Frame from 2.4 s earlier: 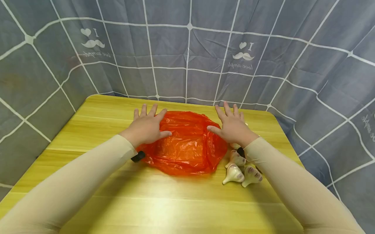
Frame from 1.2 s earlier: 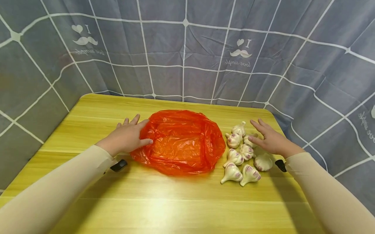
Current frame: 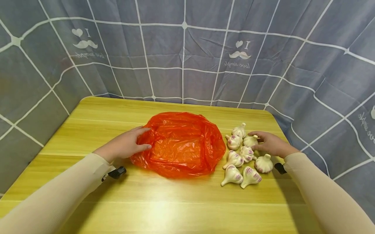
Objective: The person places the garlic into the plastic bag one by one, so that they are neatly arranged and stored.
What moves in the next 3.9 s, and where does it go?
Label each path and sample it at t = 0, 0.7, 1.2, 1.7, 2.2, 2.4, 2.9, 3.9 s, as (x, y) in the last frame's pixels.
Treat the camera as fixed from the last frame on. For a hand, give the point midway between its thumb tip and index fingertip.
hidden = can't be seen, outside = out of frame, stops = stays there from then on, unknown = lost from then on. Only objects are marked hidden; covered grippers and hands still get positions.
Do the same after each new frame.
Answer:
white garlic bulb: (250, 142) (253, 143) (253, 143) (253, 143) (253, 143) (253, 142) (256, 136) (228, 122)
right hand: (247, 142) (250, 143) (249, 144) (250, 144) (250, 144) (250, 144) (252, 136) (224, 123)

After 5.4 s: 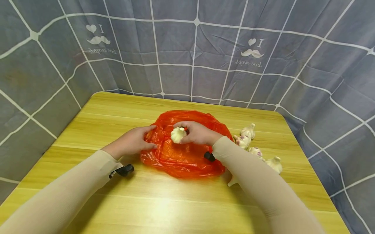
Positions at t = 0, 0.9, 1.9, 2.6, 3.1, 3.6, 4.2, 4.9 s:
white garlic bulb: (178, 135) (173, 137) (171, 139) stops
right hand: (174, 135) (169, 136) (167, 138) (170, 136) (182, 129) (209, 115) (240, 115) (247, 123)

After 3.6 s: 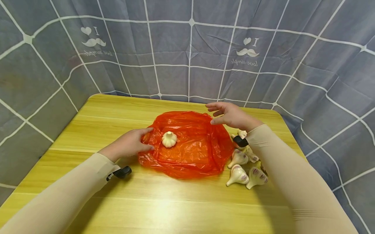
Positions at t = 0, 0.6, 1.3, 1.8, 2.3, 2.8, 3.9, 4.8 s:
right hand: (206, 115) (237, 114) (244, 122) (244, 126) (243, 129) (242, 130) stops

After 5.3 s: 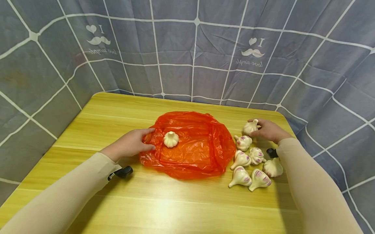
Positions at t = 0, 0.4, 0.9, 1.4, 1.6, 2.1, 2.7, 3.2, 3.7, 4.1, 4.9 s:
white garlic bulb: (250, 128) (251, 122) (245, 117) (231, 117) (225, 117) (214, 121) (200, 128) (193, 133) (191, 136) stops
right hand: (246, 129) (247, 123) (241, 118) (227, 118) (221, 119) (210, 123) (197, 130) (190, 135) (188, 137) stops

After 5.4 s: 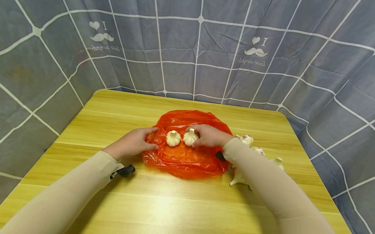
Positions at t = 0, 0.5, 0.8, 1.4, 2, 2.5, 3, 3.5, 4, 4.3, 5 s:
right hand: (186, 139) (184, 141) (184, 141) (184, 141) (184, 141) (187, 138) (194, 131) (203, 127) (213, 126) (216, 127) (221, 129)

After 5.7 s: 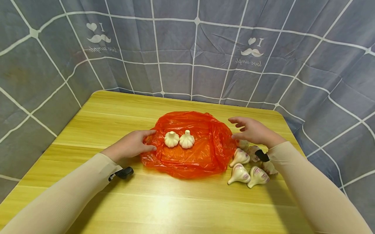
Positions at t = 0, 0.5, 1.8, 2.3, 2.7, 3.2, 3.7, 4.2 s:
right hand: (227, 129) (234, 130) (236, 140) stops

